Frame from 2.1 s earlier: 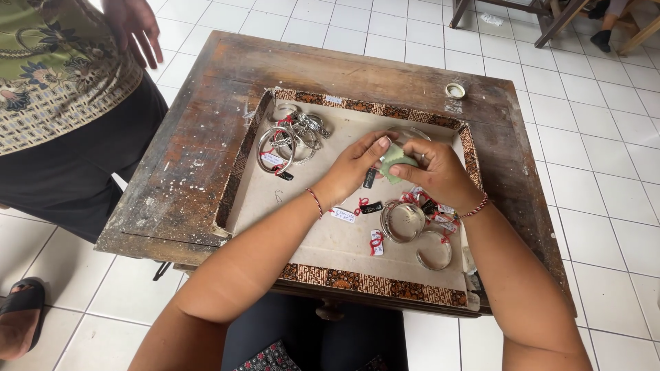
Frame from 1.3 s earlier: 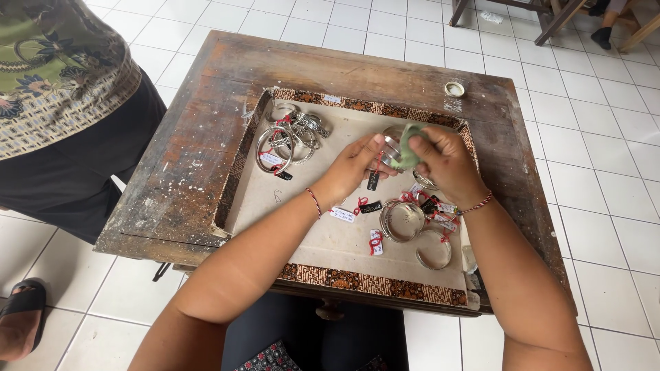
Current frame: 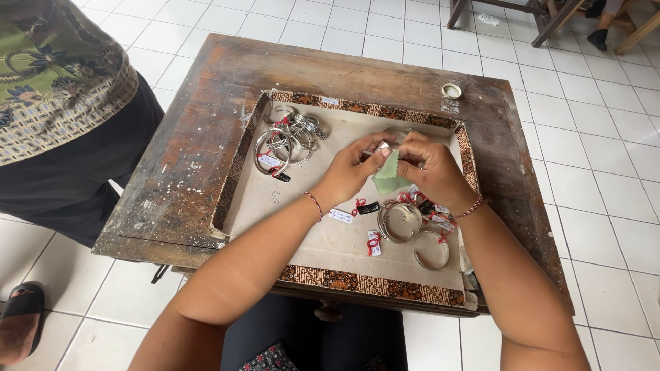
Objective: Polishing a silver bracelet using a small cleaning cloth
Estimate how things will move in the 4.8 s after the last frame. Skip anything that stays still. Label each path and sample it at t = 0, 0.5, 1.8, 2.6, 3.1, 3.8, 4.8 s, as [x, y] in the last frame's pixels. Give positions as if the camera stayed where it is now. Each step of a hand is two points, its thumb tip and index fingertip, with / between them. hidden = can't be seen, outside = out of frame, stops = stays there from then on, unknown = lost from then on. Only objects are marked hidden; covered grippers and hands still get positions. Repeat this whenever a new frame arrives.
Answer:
left hand: [390, 143]/[393, 131] [381, 140]/[389, 143] [382, 135]/[390, 124] [381, 141]/[388, 135] [384, 141]/[388, 136] [378, 137]/[384, 135] [385, 140]/[387, 133]
right hand: [387, 163]/[396, 170] [394, 148]/[393, 168] [398, 153]/[397, 156] [402, 149]/[400, 152] [389, 164]/[394, 159] stops

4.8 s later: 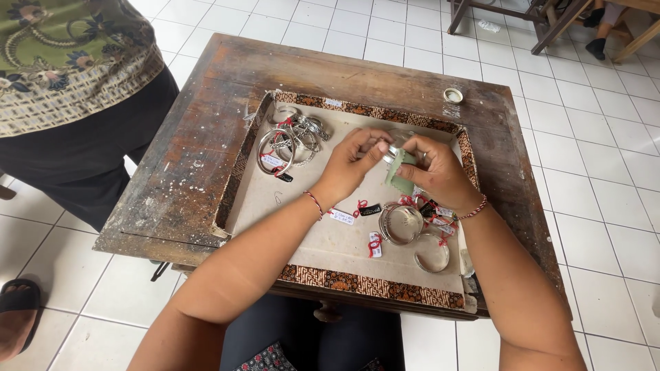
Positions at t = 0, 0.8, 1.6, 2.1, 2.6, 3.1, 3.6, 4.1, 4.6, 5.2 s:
left hand: [388, 143]/[390, 136] [375, 130]/[389, 123] [386, 140]/[389, 121] [396, 150]/[398, 133] [382, 140]/[395, 136] [380, 141]/[395, 134] [390, 152]/[402, 137] [396, 152]/[407, 129] [390, 151]/[397, 132] [388, 148]/[398, 140]
right hand: [395, 165]/[398, 160] [405, 162]/[402, 156] [407, 152]/[405, 155] [399, 156]/[397, 161] [390, 167]/[394, 163] [395, 160]/[396, 157] [402, 156]/[404, 159] [408, 149]/[407, 161] [404, 156]/[406, 163] [406, 154]/[407, 162]

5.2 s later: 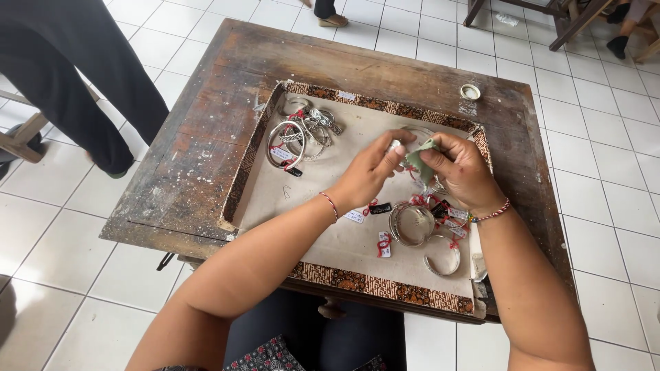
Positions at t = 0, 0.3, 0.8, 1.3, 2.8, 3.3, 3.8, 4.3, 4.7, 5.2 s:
small green polishing cloth: [422, 162] [418, 167] [417, 169] [414, 173] [419, 166] [413, 169] [415, 163] [417, 163] [419, 159] [421, 159]
left hand: [403, 145]/[414, 137] [405, 149]/[412, 143] [406, 153]/[415, 149] [399, 147]/[406, 148] [400, 142]/[409, 141] [395, 136]/[404, 140] [389, 129]/[404, 131] [393, 135]/[407, 137] [404, 146]/[410, 140] [399, 137]/[409, 131]
right hand: [421, 152]/[422, 160] [413, 161]/[416, 165] [416, 157]/[422, 164] [406, 166]/[412, 162] [410, 155]/[413, 165] [400, 154]/[403, 161] [402, 161]/[404, 157] [402, 156]/[406, 154] [406, 156]/[411, 157] [408, 154]/[410, 154]

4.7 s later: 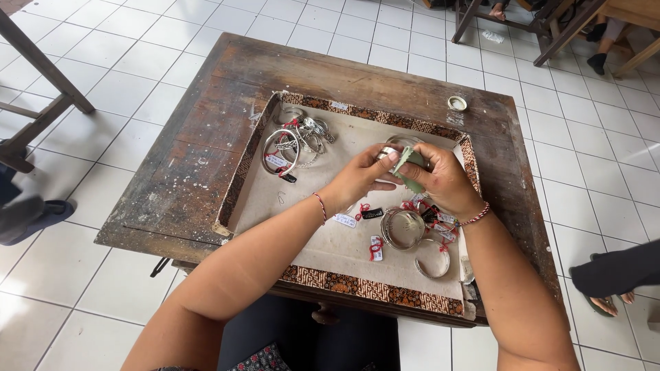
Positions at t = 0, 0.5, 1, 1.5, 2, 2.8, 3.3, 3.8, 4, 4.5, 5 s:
small green polishing cloth: [410, 166] [412, 166] [413, 166] [414, 164] [415, 164] [417, 161] [418, 163] [433, 146] [422, 155] [403, 165] [413, 160]
left hand: [396, 154]/[402, 149] [391, 145]/[400, 140] [390, 142]/[401, 138] [388, 142]/[400, 136] [390, 143]/[403, 137] [386, 141]/[399, 133] [405, 166]/[414, 147] [404, 168]/[404, 166] [406, 172]/[402, 173] [398, 163]/[393, 162] [397, 154]/[402, 149]
right hand: [398, 163]/[402, 165] [400, 161]/[402, 161] [403, 162]/[404, 160] [407, 162]/[407, 158] [409, 157]/[407, 158] [406, 161]/[410, 166] [408, 157]/[409, 165] [425, 145]/[431, 131] [410, 157]/[413, 152] [407, 153]/[406, 151] [422, 144]/[416, 155]

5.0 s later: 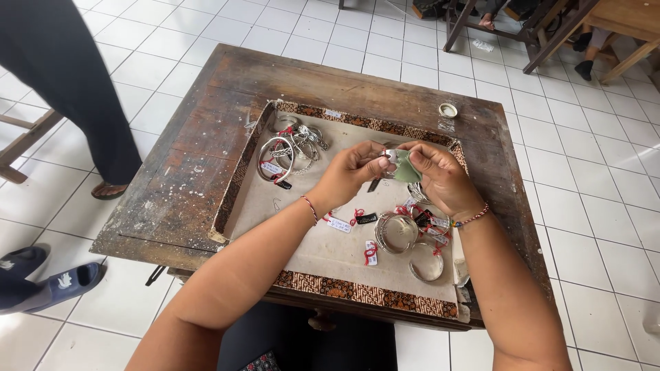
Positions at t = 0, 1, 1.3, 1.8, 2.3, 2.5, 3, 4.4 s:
small green polishing cloth: [404, 166] [404, 168] [402, 175] [402, 178] [401, 177] [401, 170] [401, 171] [398, 180]
left hand: [389, 160]/[393, 156] [385, 163]/[389, 162] [392, 174]/[392, 167] [392, 178]/[393, 171] [393, 176]/[395, 169] [386, 163]/[392, 157] [389, 165]/[394, 160] [392, 179]/[393, 166]
right hand: [413, 151]/[407, 161] [410, 151]/[406, 170] [402, 157]/[402, 179] [400, 161]/[402, 182] [400, 159]/[400, 183] [409, 153]/[403, 179] [407, 154]/[399, 180] [394, 168]/[394, 185]

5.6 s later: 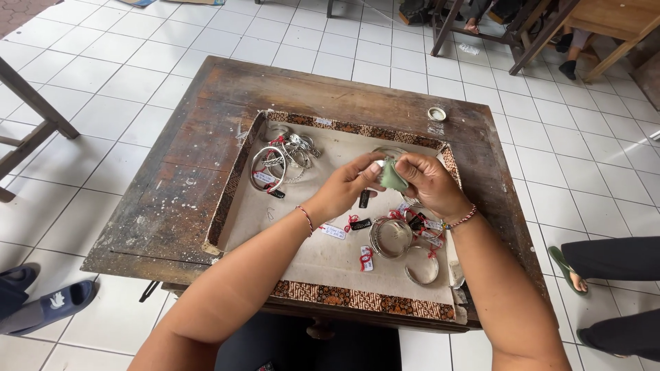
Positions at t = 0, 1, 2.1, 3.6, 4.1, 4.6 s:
small green polishing cloth: [393, 176] [379, 182] [379, 180] [380, 184] [381, 180] [385, 180]
right hand: [398, 161]/[398, 178] [383, 172]/[388, 183] [379, 183]/[384, 187] [380, 182]/[387, 190] [380, 182]/[385, 189] [387, 171]/[394, 186]

